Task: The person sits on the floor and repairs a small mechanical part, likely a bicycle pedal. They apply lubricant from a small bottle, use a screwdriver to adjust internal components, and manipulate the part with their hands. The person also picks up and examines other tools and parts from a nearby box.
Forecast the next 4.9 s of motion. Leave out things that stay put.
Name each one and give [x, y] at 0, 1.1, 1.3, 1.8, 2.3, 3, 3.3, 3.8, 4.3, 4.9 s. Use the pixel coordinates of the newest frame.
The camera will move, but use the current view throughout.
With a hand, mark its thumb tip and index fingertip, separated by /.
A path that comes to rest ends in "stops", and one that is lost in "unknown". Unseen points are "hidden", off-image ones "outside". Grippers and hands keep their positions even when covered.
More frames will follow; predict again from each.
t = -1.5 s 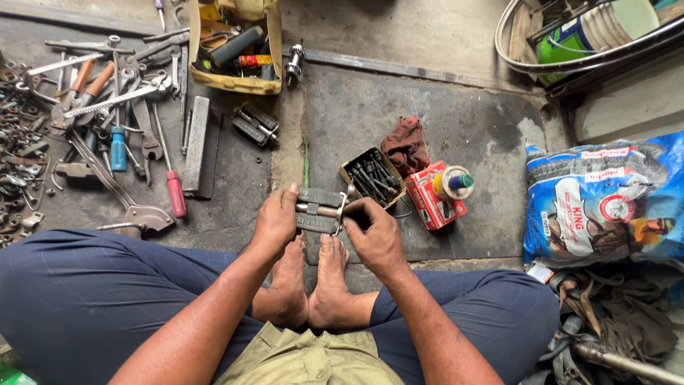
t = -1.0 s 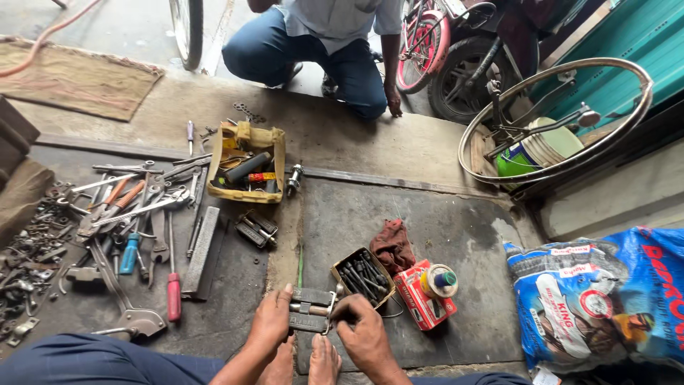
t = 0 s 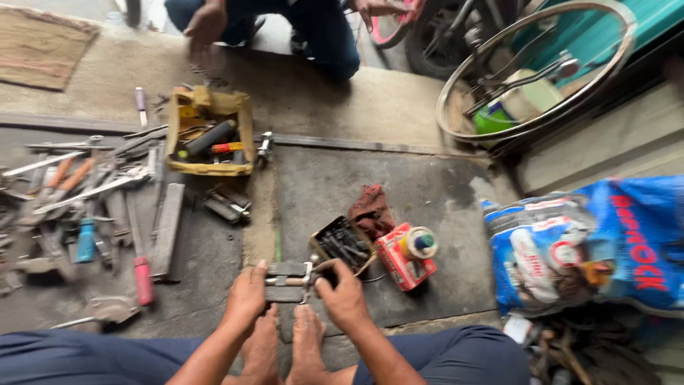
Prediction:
black and metal bicycle pedal: [287, 282] [302, 278] [292, 277] [287, 280] [292, 280] [293, 278] [295, 278] [296, 278] [295, 277] [277, 270]
left hand: [263, 262]/[267, 278] [272, 251]/[269, 260] [264, 254]/[263, 265] [263, 256]/[265, 267] [260, 259]/[261, 266] [267, 259]/[274, 276] [269, 260]/[276, 275] [269, 258]/[273, 273] [268, 260]/[273, 275] [250, 257]/[264, 267]
right hand: [321, 281]/[320, 273] outside outside [277, 326]/[274, 305] [316, 268]/[322, 267] [322, 277]/[325, 270] [327, 279]/[323, 272] [328, 275]/[327, 269] [326, 278]/[322, 272] [334, 279]/[334, 271]

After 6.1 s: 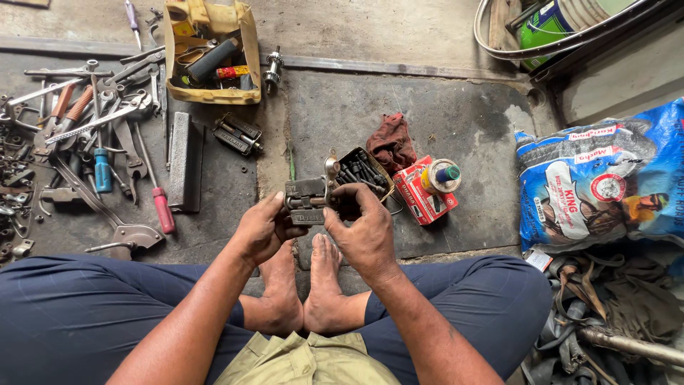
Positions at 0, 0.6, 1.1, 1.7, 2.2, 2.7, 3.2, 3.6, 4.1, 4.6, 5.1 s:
left hand: [278, 194]/[297, 193] [277, 187]/[302, 198] [280, 187]/[301, 196] [273, 182]/[297, 197] [282, 193]/[293, 194] [282, 193]/[290, 197] [278, 192]/[287, 197] [283, 194]/[291, 201] [274, 183]/[294, 202] [282, 185]/[294, 203] [282, 181]/[282, 196]
right hand: [326, 210]/[337, 193] [323, 219]/[332, 201] [328, 213]/[337, 196] [330, 212]/[340, 195] [331, 212]/[343, 196] [329, 214]/[338, 200] [333, 209]/[338, 193] [342, 215]/[347, 204] [336, 214]/[341, 197] [324, 223]/[328, 209] [330, 207]/[335, 201]

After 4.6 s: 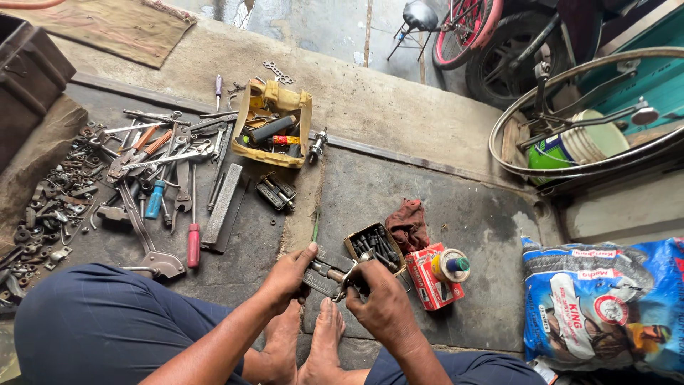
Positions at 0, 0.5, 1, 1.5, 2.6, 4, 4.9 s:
black and metal bicycle pedal: [327, 274] [332, 266] [331, 264] [328, 261] [327, 259] [330, 253] [327, 252]
left hand: [313, 245]/[318, 265] [311, 242]/[305, 255] [310, 239]/[302, 251] [306, 237]/[299, 250] [304, 234]/[293, 242] stops
right hand: [350, 289]/[355, 276] [355, 275]/[359, 270] [352, 276]/[356, 270] [353, 273]/[357, 270] [353, 264]/[355, 265] [346, 250]/[351, 241] [343, 252]/[348, 244]

